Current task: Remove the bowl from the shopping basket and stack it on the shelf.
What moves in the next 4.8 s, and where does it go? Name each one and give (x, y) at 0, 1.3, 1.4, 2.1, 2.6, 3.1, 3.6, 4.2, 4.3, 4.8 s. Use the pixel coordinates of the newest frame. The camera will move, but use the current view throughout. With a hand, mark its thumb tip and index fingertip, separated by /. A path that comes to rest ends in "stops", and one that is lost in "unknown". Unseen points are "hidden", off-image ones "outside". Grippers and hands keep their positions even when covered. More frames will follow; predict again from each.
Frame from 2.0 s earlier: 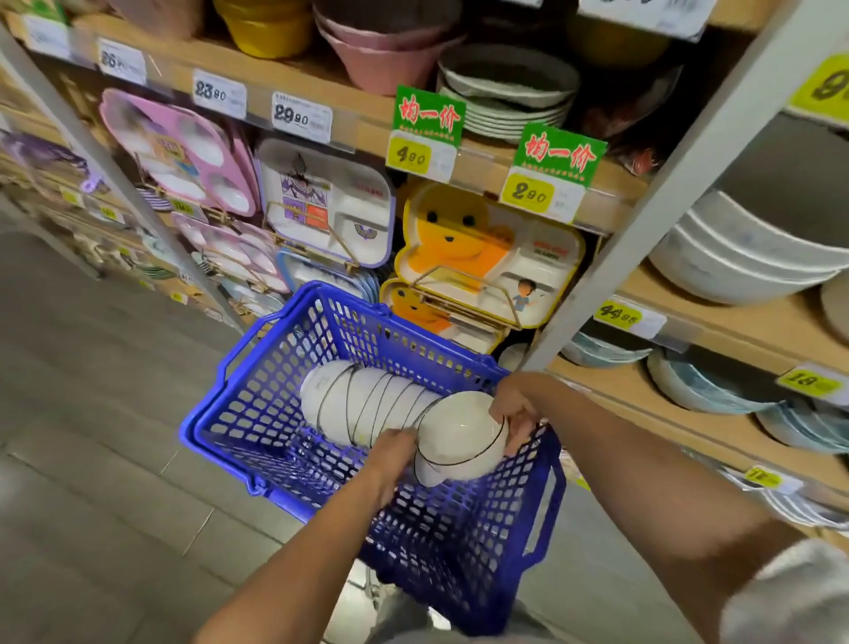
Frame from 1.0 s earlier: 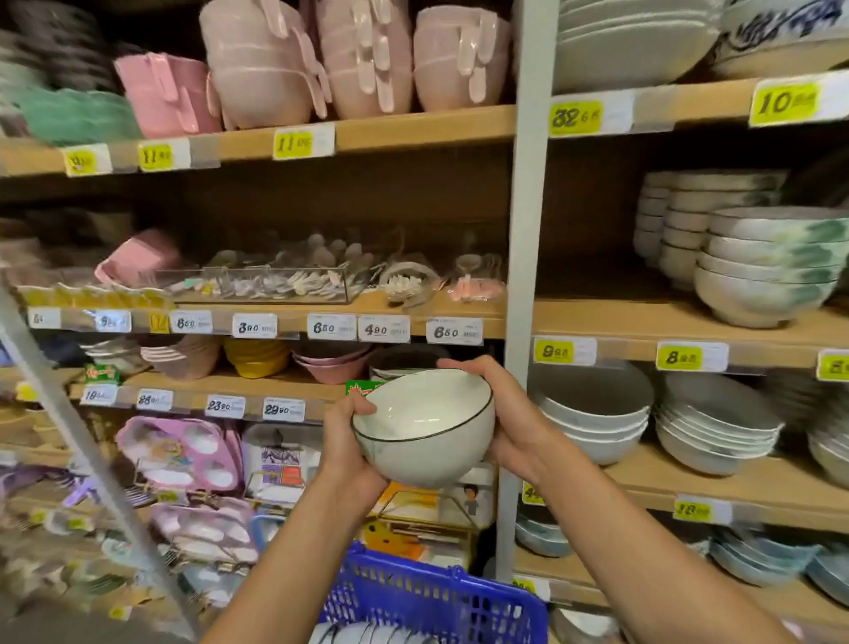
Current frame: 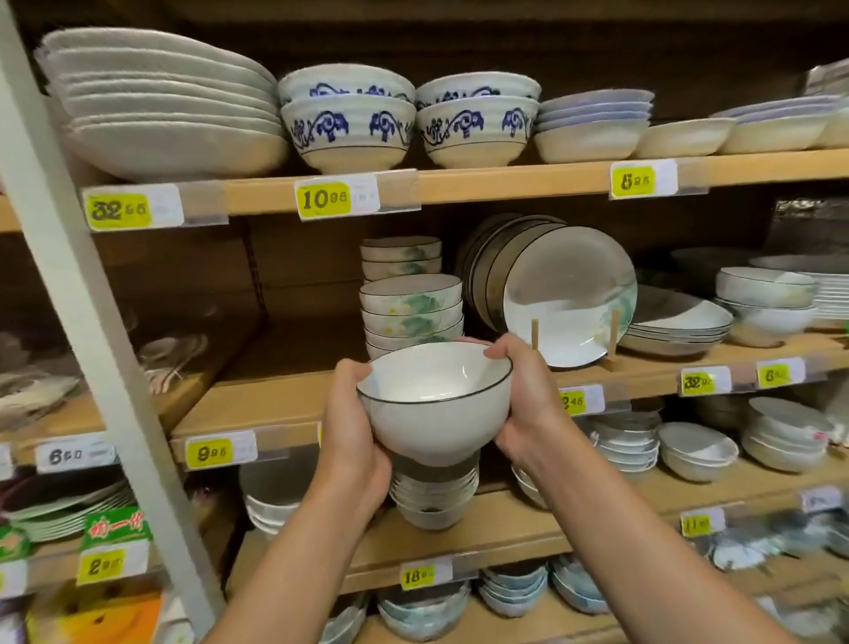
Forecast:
white bowl with green floral pattern: (435, 401) (493, 322) (492, 324) (488, 306) (478, 339) (431, 260) (407, 266) (407, 282) stops
left hand: (376, 371)/(411, 364) (484, 293)/(458, 282) (465, 289)/(478, 279) (483, 262)/(470, 260) (400, 289)/(452, 293) (377, 199)/(380, 201) (374, 214)/(405, 254) (361, 245)/(367, 276) (355, 249)/(353, 279) (359, 244)/(358, 275)
right hand: (484, 354)/(453, 346) (554, 285)/(545, 263) (574, 278)/(552, 264) (581, 260)/(555, 241) (562, 273)/(532, 259) (498, 210)/(469, 213) (455, 233)/(440, 250) (455, 242)/(444, 267) (457, 235)/(438, 265) (453, 254)/(429, 276)

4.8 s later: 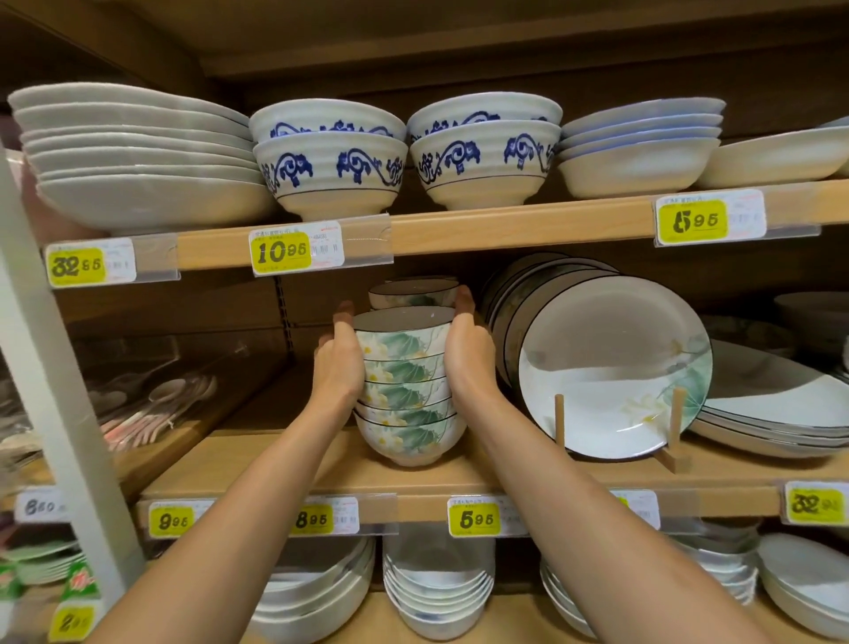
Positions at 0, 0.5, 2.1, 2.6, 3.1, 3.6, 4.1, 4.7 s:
white bowl with green floral pattern: hidden hidden outside outside outside outside outside (167, 554)
left hand: (339, 297)/(356, 325) (203, 375)/(278, 378) outside outside outside outside outside (65, 509)/(115, 475)
right hand: (460, 307)/(432, 331) (456, 356)/(447, 328) outside outside outside outside outside (253, 509)/(239, 468)

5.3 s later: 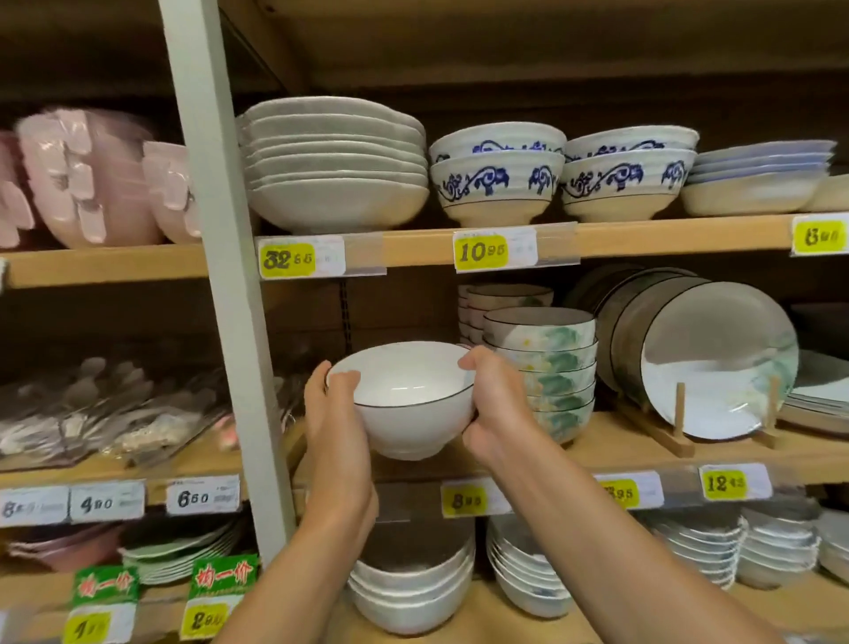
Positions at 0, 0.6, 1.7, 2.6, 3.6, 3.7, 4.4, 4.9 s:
white bowl with green floral pattern: (405, 397) (390, 387) (381, 389) (392, 391) (407, 383) (407, 382) (409, 353) (410, 350)
left hand: (348, 369)/(329, 350) (343, 371)/(349, 359) (333, 360)/(363, 362) (342, 367)/(359, 368) (362, 371)/(365, 376) (366, 368)/(366, 375) (386, 351)/(395, 351) (386, 348)/(388, 350)
right hand: (456, 367)/(450, 355) (421, 346)/(408, 350) (417, 350)/(399, 350) (437, 361)/(425, 361) (446, 362)/(450, 370) (442, 360)/(453, 368) (436, 341)/(449, 344) (432, 339)/(447, 341)

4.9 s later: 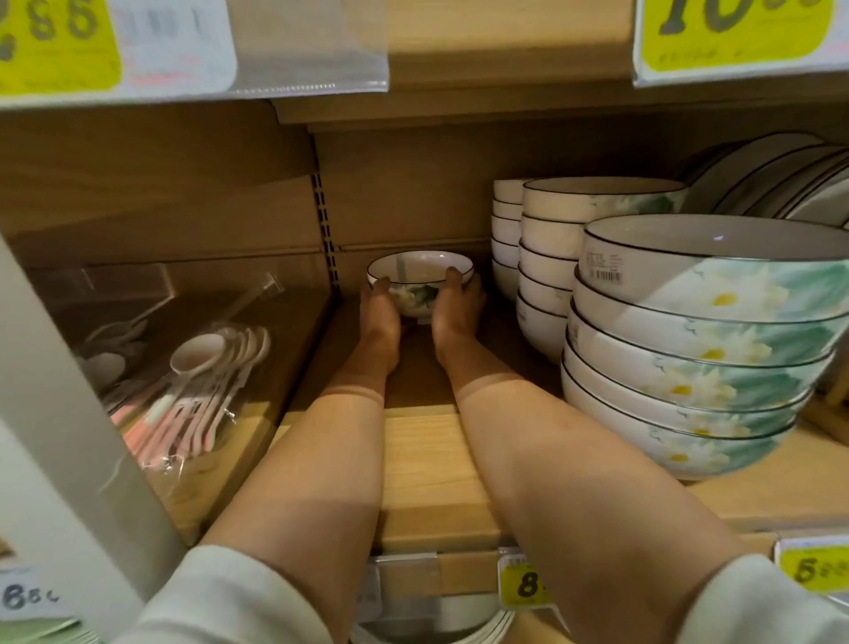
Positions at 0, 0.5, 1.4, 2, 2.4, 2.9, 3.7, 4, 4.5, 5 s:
left hand: (387, 282)/(389, 283) (383, 281)/(375, 281) (317, 544)/(378, 488) unknown
right hand: (454, 269)/(474, 270) (455, 268)/(477, 270) (519, 473)/(490, 481) outside outside outside outside outside outside outside

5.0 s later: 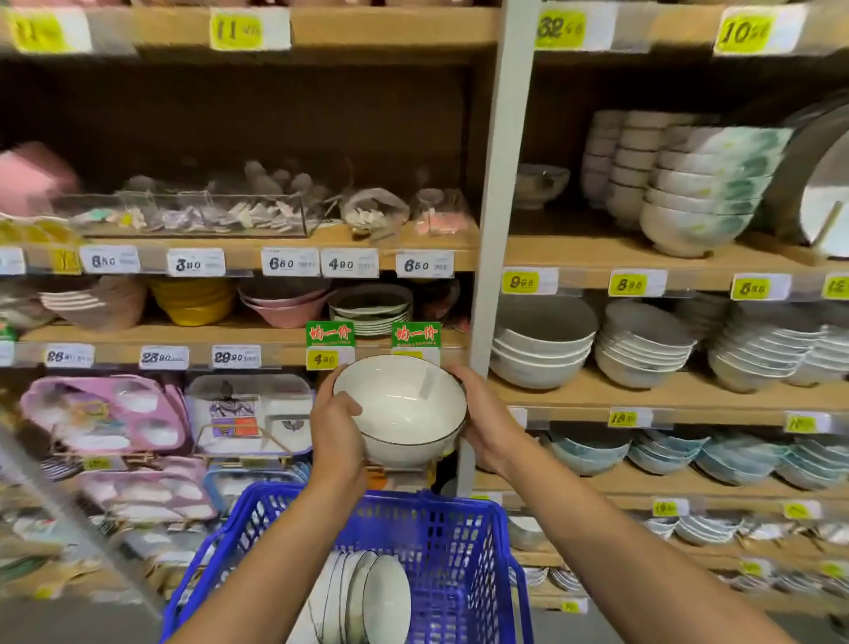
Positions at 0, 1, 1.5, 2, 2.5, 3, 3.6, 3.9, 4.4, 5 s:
white bowl with green floral pattern: (399, 409) (689, 271) (604, 212) (565, 205) (557, 203) (547, 206) (546, 131) (543, 140) (532, 162) (528, 170)
left hand: (354, 410)/(354, 365) (660, 254)/(651, 222) (575, 192)/(572, 175) (550, 191)/(522, 187) (537, 189)/(536, 182) (524, 183)/(505, 191) (522, 109)/(529, 113) (516, 127)/(526, 126) (510, 137)/(501, 156) (509, 149)/(499, 166)
right hand: (448, 363)/(426, 369) (755, 212)/(724, 217) (650, 174)/(639, 178) (598, 197)/(593, 187) (595, 178)/(584, 188) (586, 187)/(575, 192) (594, 107)/(585, 126) (576, 122)/(580, 131) (568, 142)/(568, 153) (563, 154)/(564, 160)

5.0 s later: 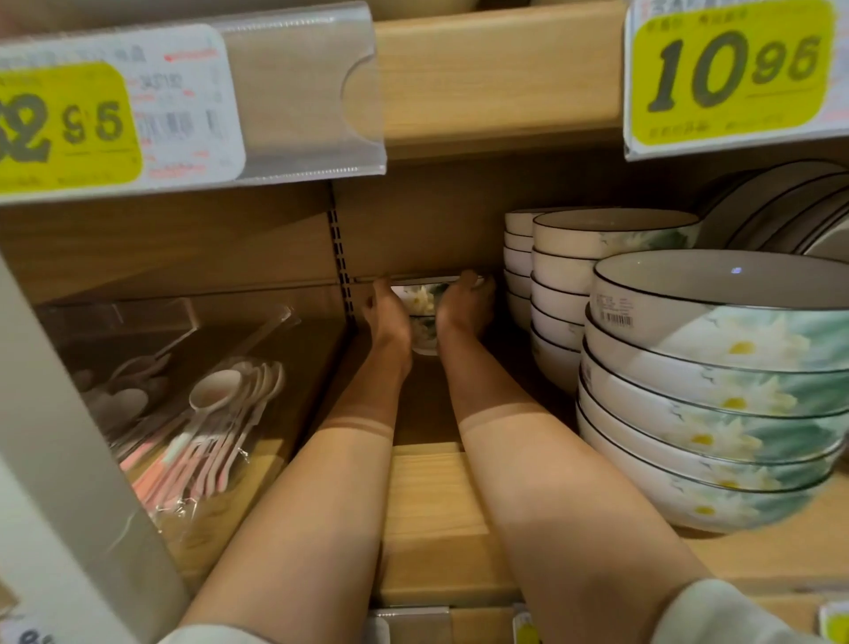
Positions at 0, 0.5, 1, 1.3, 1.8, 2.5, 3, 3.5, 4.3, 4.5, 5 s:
left hand: (382, 274)/(387, 290) (384, 276)/(387, 286) (379, 276)/(385, 282) (367, 276)/(395, 290) (327, 362)/(395, 362) unknown
right hand: (470, 273)/(480, 275) (477, 276)/(487, 273) (466, 276)/(497, 285) (480, 288)/(480, 288) (505, 363)/(456, 369) outside outside outside outside outside outside

